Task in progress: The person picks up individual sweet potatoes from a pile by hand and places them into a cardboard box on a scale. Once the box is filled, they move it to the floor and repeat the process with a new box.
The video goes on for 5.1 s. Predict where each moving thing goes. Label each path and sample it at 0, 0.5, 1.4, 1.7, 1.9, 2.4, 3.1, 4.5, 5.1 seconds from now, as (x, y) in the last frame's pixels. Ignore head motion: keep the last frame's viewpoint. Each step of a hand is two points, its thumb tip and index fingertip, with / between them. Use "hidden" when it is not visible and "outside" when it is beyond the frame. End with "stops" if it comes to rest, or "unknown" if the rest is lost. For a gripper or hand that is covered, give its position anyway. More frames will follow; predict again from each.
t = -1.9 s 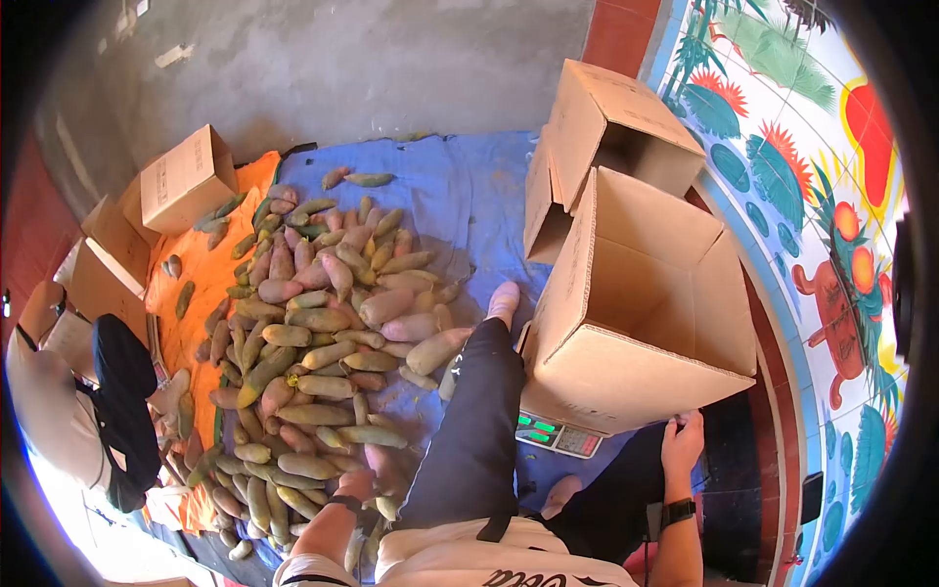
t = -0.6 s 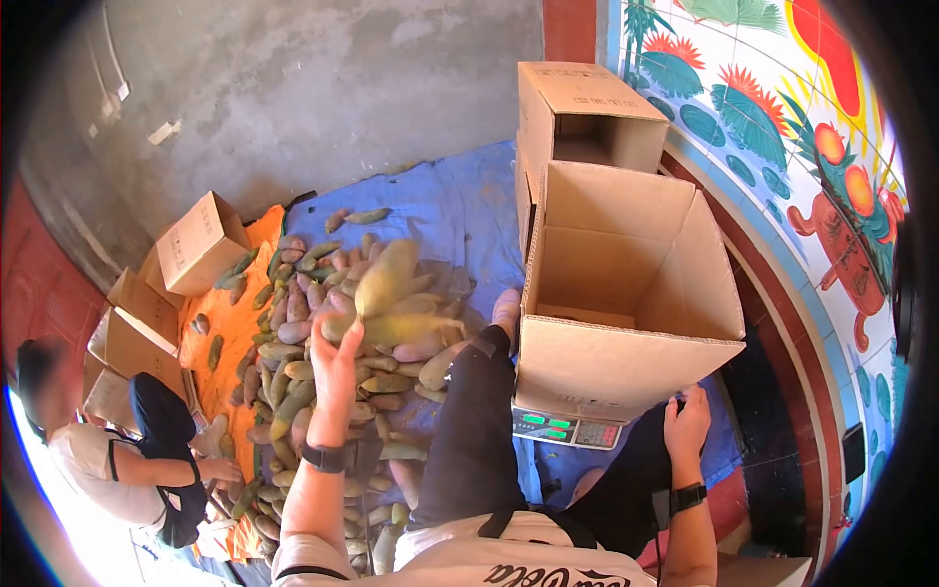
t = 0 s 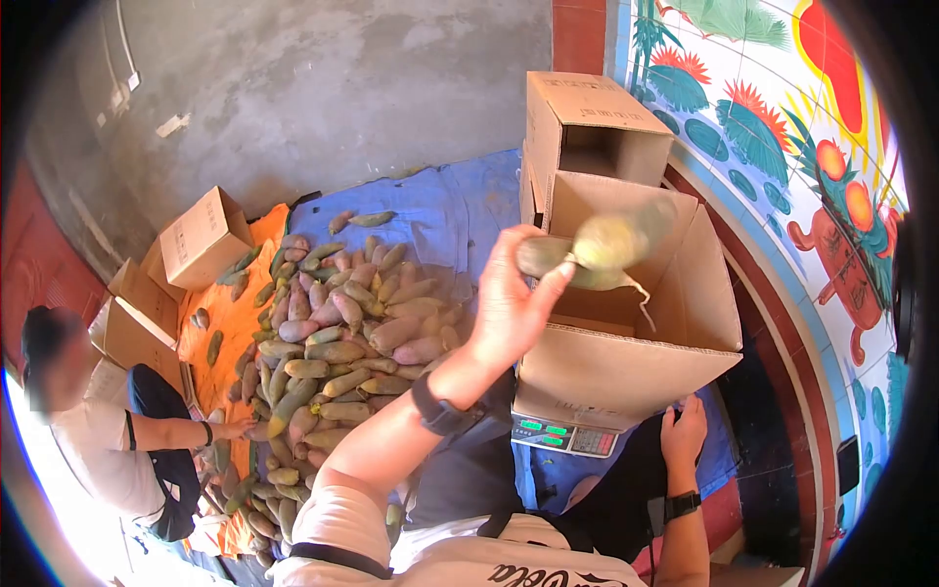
olive-brown sweet potato: hidden hidden (329, 477) (329, 477) (329, 477) (342, 481) (374, 355) hidden hidden
left hand: (567, 266)/(546, 235) (585, 315)/(583, 288) (368, 475)/(362, 469) (340, 496)/(326, 481) (329, 493)/(308, 472) (355, 492)/(326, 476) (379, 376)/(357, 356) (402, 392)/(402, 389) (382, 463)/(379, 463)

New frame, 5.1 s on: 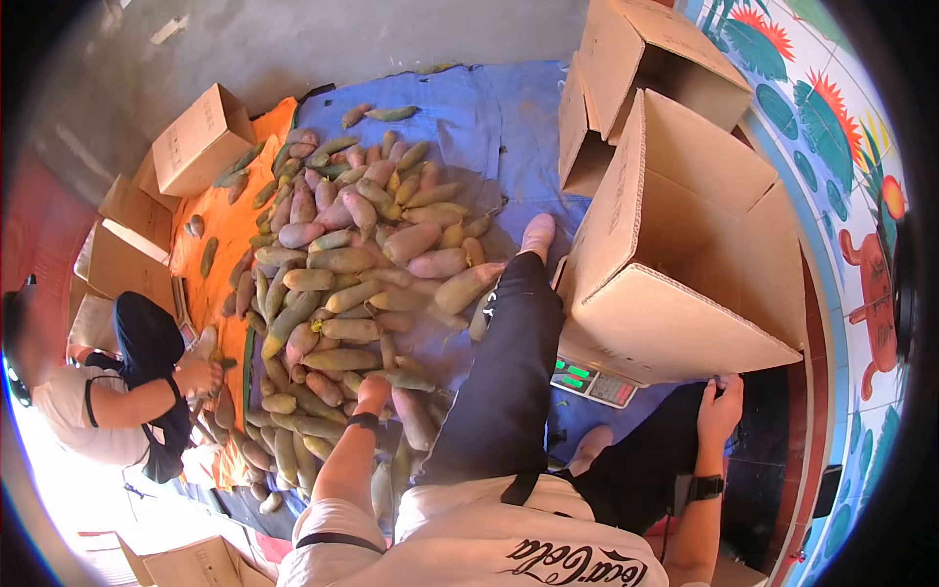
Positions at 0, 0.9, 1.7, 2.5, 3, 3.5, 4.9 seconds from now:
large pink sweet potato: (411, 241) (411, 241) (415, 239) (432, 306) (593, 166) (702, 269) hidden
left hand: (386, 388)/(382, 386) (406, 291)/(394, 282) (412, 268)/(393, 240) (416, 314)/(421, 320) (542, 205)/(533, 164) (691, 280)/(712, 227) (382, 389)/(377, 389)
right hand: (714, 383)/(724, 375) (717, 388)/(726, 381) (699, 454)/(713, 438) (714, 385)/(725, 379) stops

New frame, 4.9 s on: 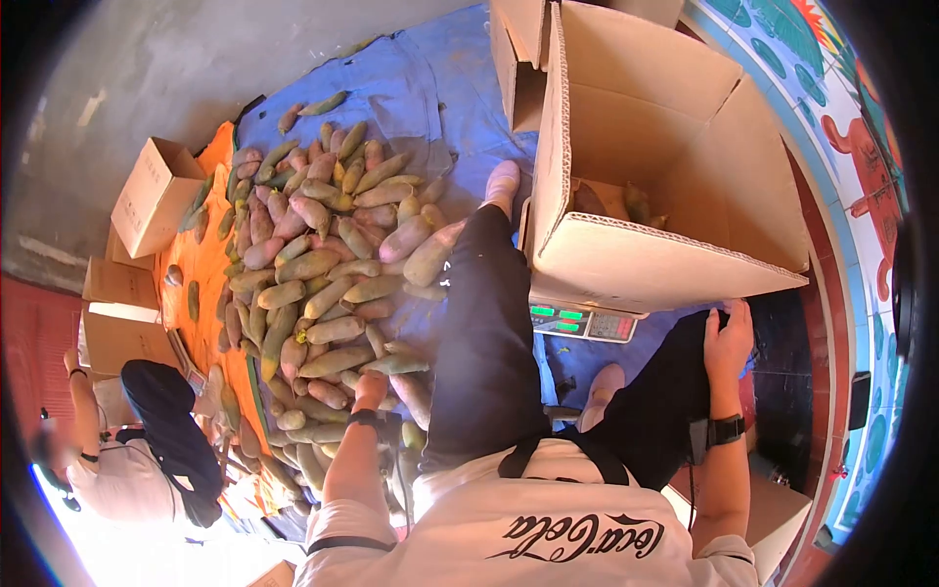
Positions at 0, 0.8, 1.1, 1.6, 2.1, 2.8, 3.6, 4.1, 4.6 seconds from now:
large tan and pink sweet potato: (433, 254) (433, 254) (433, 254) (433, 254) (433, 254) (440, 245) (446, 266) (436, 343) (414, 396)
left hand: (382, 379)/(378, 380) (409, 374)/(398, 366) (412, 374)/(401, 365) (429, 358)/(422, 346) (450, 322)/(436, 300) (440, 264)/(420, 246) (446, 297)/(419, 276) (442, 370)/(418, 346) (402, 405)/(403, 384)
right hand: (717, 312)/(726, 300) (717, 310)/(729, 298) (718, 312)/(729, 301) (723, 317)/(737, 296) (733, 332)/(744, 309) (720, 335)/(734, 311) (719, 329)/(732, 307) (727, 328)/(741, 305) (724, 323)/(735, 302)

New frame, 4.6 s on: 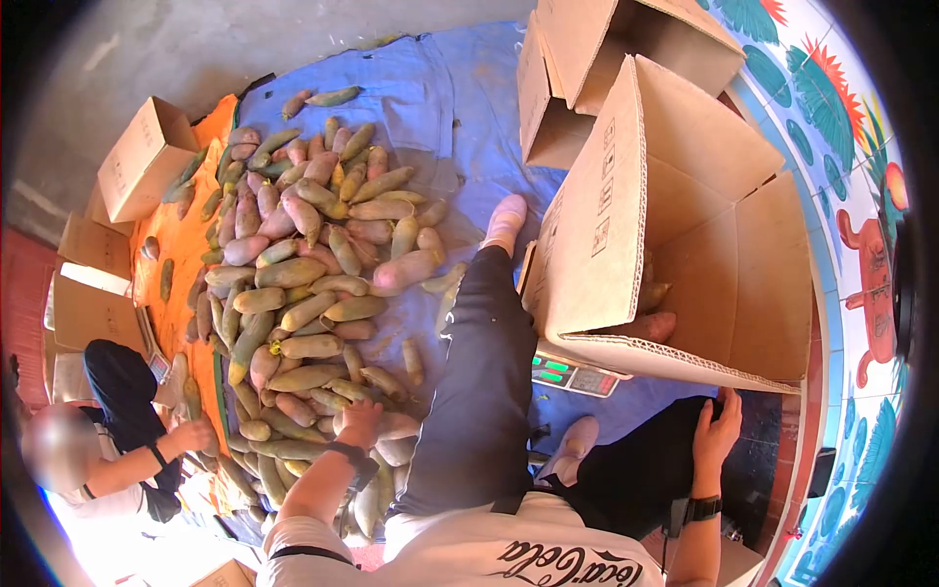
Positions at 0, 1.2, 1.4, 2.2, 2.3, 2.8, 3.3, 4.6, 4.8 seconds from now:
large tan and pink sweet potato: (387, 426) (373, 414) (373, 412) (653, 296) (720, 301) (695, 315) hidden hidden hidden
left hand: (373, 433)/(376, 411) (360, 406)/(346, 385) (362, 410)/(345, 388) (615, 393)/(611, 328) (677, 372)/(733, 307) (703, 334)/(715, 304) (681, 359)/(693, 338) (385, 353)/(380, 350) (386, 361)/(379, 358)

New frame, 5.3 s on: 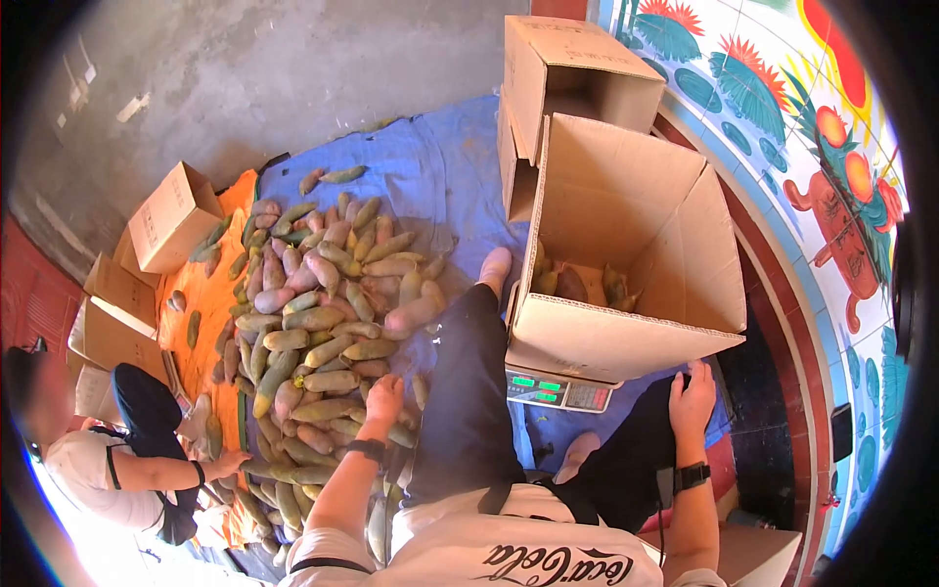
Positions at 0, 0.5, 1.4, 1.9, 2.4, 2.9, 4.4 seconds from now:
left hand: (401, 380)/(396, 381) (403, 381)/(399, 380) (443, 360)/(427, 335) (467, 373)/(440, 336) unknown

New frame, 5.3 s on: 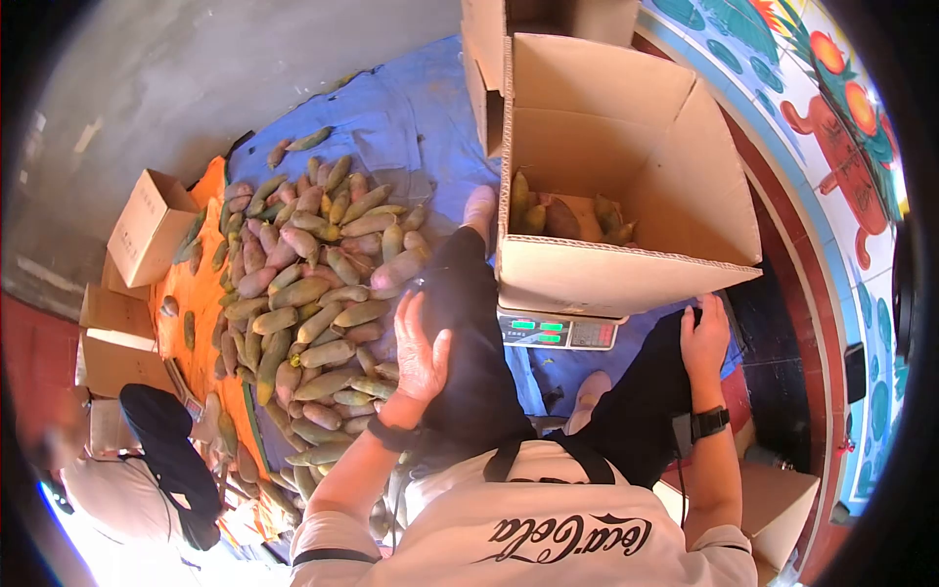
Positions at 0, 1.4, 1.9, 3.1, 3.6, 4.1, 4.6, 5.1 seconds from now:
long olive-green sweet potato: (324, 384) (324, 384) (324, 384) (324, 381) (351, 269) (514, 175) (590, 216) hidden
left hand: (447, 331)/(417, 294) (377, 400)/(358, 385) (358, 368)/(342, 346) (374, 386)/(351, 366) (343, 286)/(307, 271) (510, 218)/(450, 156) (574, 237)/(567, 177) (551, 261)/(544, 212)

